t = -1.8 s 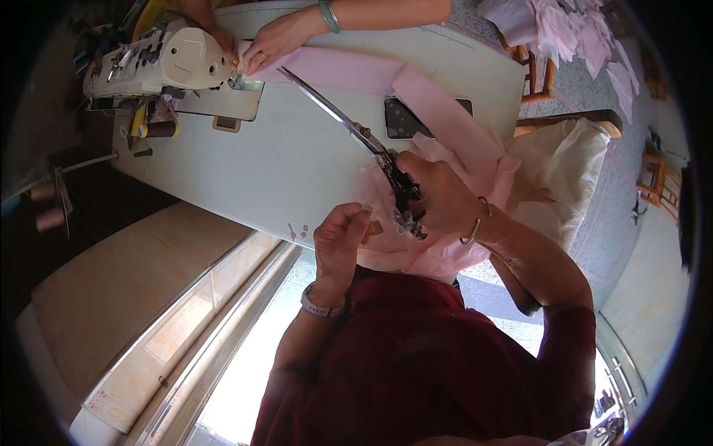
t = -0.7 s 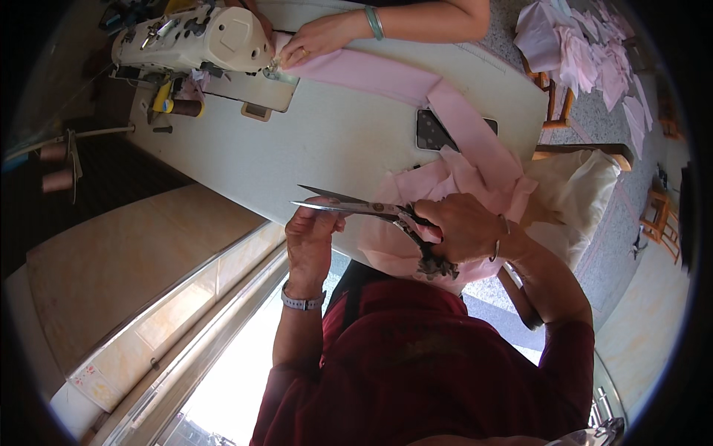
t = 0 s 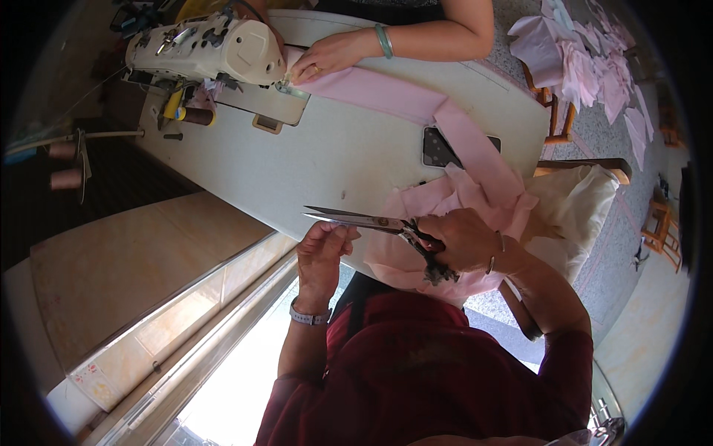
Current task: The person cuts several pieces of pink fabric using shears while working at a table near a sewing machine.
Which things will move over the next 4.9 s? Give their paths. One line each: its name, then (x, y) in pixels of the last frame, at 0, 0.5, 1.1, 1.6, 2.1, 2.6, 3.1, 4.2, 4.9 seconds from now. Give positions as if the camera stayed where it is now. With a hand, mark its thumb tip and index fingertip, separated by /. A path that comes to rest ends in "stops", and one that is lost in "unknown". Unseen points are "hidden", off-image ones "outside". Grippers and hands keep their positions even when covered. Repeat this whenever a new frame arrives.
large tailor's shears: (392, 225) (407, 192) (404, 190) (414, 191) (418, 186) (416, 185) stops
small pink fabric piece: (336, 226) (399, 242) (403, 246) (407, 255) (401, 251) (396, 248) (392, 249) (396, 247) (399, 245)
left hand: (343, 229)/(345, 229) (390, 244)/(390, 238) (404, 253)/(399, 244) (390, 259)/(393, 248) (402, 263)/(391, 245) (397, 260)/(386, 245) (390, 255)/(382, 253) (400, 251)/(399, 244) (401, 249)/(401, 245)
right hand: (431, 254)/(435, 239) (423, 250)/(430, 227) (418, 248)/(430, 228) (425, 240)/(433, 223) (428, 235)/(430, 219) (427, 236)/(431, 219) (422, 236)/(429, 219) stops

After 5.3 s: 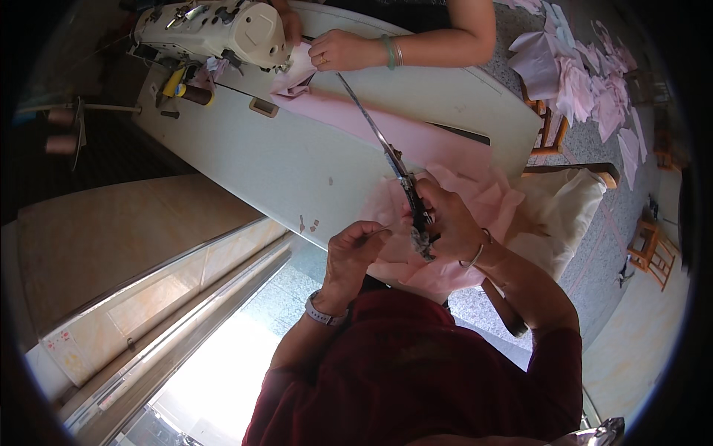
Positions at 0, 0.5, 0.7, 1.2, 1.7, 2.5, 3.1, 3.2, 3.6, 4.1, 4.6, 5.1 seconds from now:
large tailor's shears: (401, 171) (402, 169) (402, 169) (402, 168) (402, 168) (400, 169) (403, 171) (397, 181) (375, 218) (377, 224) stops
small pink fabric piece: (385, 231) (387, 228) (388, 228) (388, 226) (391, 230) (391, 230) (360, 212) (341, 201) (320, 200) (317, 209) (316, 214) (311, 221)
left hand: (385, 234)/(385, 231) (388, 232)/(388, 229) (389, 232)/(389, 229) (389, 231)/(390, 229) (392, 231)/(392, 227) (393, 233)/(393, 230) (355, 214)/(359, 209) (338, 207)/(341, 202) (307, 210)/(310, 205) (307, 214)/(306, 212) (305, 219)/(306, 215) (302, 222)/(302, 220)
right hand: (408, 223)/(416, 205) (409, 221)/(417, 204) (412, 221)/(419, 205) (411, 221)/(417, 202) (408, 222)/(417, 203) (408, 222)/(417, 204) (406, 224)/(419, 206) (405, 236)/(417, 216) (404, 270)/(412, 244) (408, 267)/(414, 245) (409, 265)/(416, 246) (407, 272)/(416, 244)

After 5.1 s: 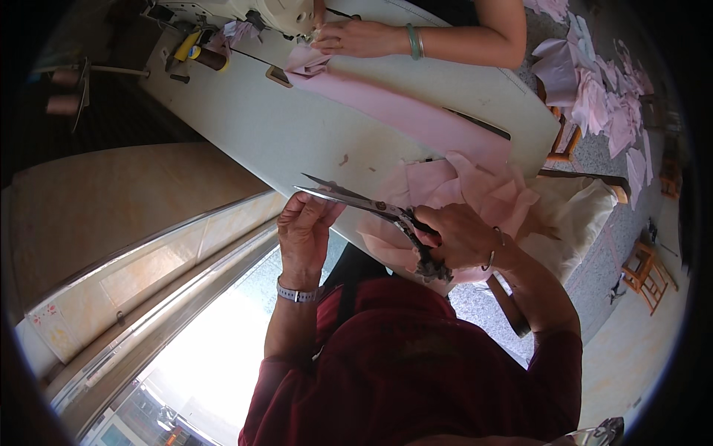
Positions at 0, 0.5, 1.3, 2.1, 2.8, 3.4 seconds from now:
large tailor's shears: (390, 211) (391, 210) (405, 172) (403, 181) (410, 175) (411, 169)
left hand: (315, 198)/(315, 195) (313, 200)/(315, 194) (380, 193)/(384, 185) (325, 187)/(323, 176) (367, 192)/(371, 181) (331, 151)/(329, 133)
right hand: (418, 260)/(429, 232) (424, 252)/(433, 234) (430, 223)/(439, 203) (428, 225)/(437, 208) (436, 211)/(443, 200) (437, 210)/(442, 194)

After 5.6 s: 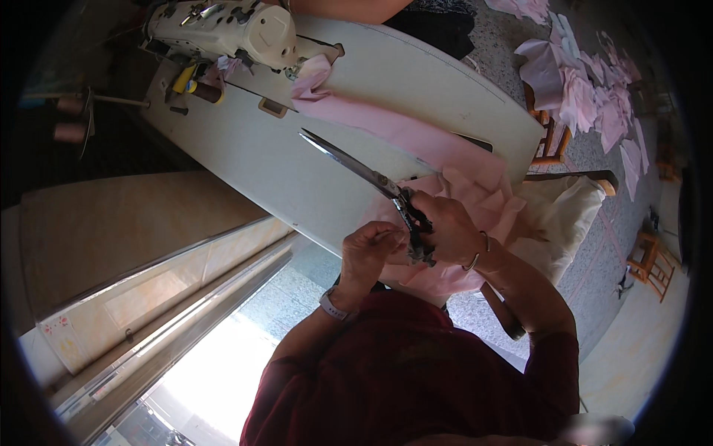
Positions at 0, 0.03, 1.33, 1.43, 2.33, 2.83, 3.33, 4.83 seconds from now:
large tailor's shears: (390, 190) (389, 189) (382, 206) (381, 208) (379, 218) (376, 225) (377, 232) (389, 237)
small pink fabric piece: (394, 234) (394, 234) (321, 184) (319, 184) (314, 200) (311, 207) (308, 212) (322, 223)
left hand: (401, 234)/(402, 231) (401, 234)/(402, 231) (309, 189)/(314, 183) (307, 190)/(312, 183) (305, 207)/(307, 200) (302, 214)/(299, 206) (296, 215)/(301, 206) (309, 226)/(314, 224)
right hand: (410, 231)/(415, 212) (410, 231)/(416, 212) (405, 262)/(419, 232) (404, 264)/(418, 233) (412, 258)/(420, 239) (413, 262)/(419, 245) (407, 275)/(417, 251) (421, 271)/(429, 252)

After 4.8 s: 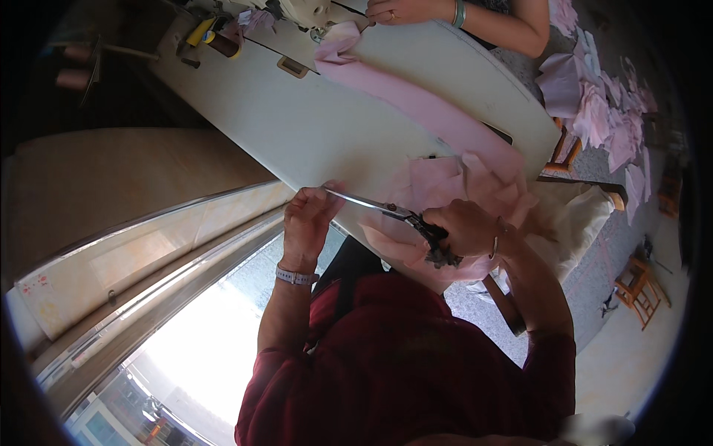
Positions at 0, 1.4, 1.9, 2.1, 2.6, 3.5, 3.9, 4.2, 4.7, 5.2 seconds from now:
large tailor's shears: (401, 214) (420, 169) (425, 165) (426, 167) (421, 171) (403, 218) (404, 216) (404, 215) (397, 226) (391, 229)
small pink fabric piece: (332, 191) (407, 218) (410, 213) (407, 214) (402, 213) (323, 191) (324, 191) (326, 191) (320, 206) (317, 232)
left hand: (318, 192)/(324, 191) (408, 227)/(407, 213) (404, 226)/(404, 206) (400, 221)/(402, 206) (397, 216)/(405, 207) (325, 194)/(326, 190) (327, 194)/(330, 192) (327, 194)/(329, 193) (324, 210)/(327, 203) (319, 230)/(324, 223)
right hand: (430, 253)/(440, 235) (427, 224)/(437, 205) (426, 218)/(437, 202) (423, 217)/(435, 201) (421, 219)/(431, 204) (429, 264)/(438, 243) (431, 262)/(442, 241) (436, 255)/(443, 239) (428, 259)/(438, 244) (416, 268)/(430, 247)

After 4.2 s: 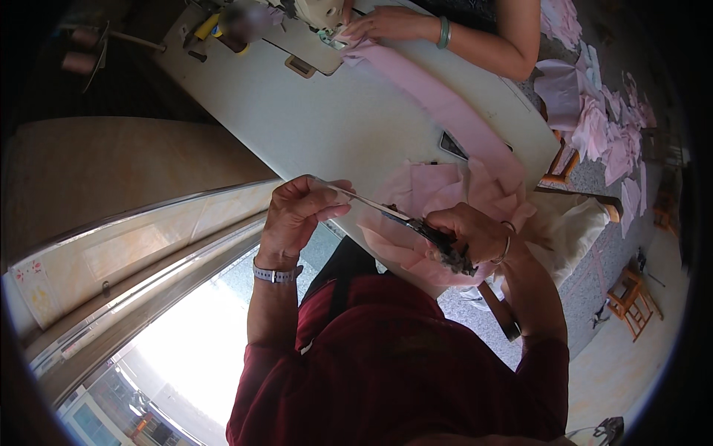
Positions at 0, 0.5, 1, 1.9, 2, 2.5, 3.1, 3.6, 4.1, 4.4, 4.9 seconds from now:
large tailor's shears: (404, 219) (397, 230) (390, 232) (396, 190) (404, 185) (411, 180) (409, 181) (409, 181) (409, 182) (410, 181) (414, 177)
small pink fabric piece: (329, 192) (321, 207) (316, 232) (372, 226) (392, 234) (406, 228) (408, 225) (408, 224) (408, 225) (409, 224) (408, 215)
left hand: (329, 195)/(332, 193) (325, 211)/(328, 204) (318, 231)/(324, 223) (372, 230)/(378, 226) (388, 235)/(393, 230) (407, 235)/(411, 229) (408, 229)/(415, 223) (406, 228)/(414, 223) (407, 227)/(412, 224) (407, 224)/(412, 223) (405, 217)/(409, 218)
right hand: (434, 259)/(442, 244) (426, 263)/(436, 248) (414, 272)/(428, 251) (412, 243)/(423, 220) (412, 240)/(424, 215) (415, 236)/(432, 210) (420, 231)/(432, 209) (420, 231)/(431, 209) (422, 231)/(431, 209) (422, 229)/(432, 209) (423, 225)/(432, 201)

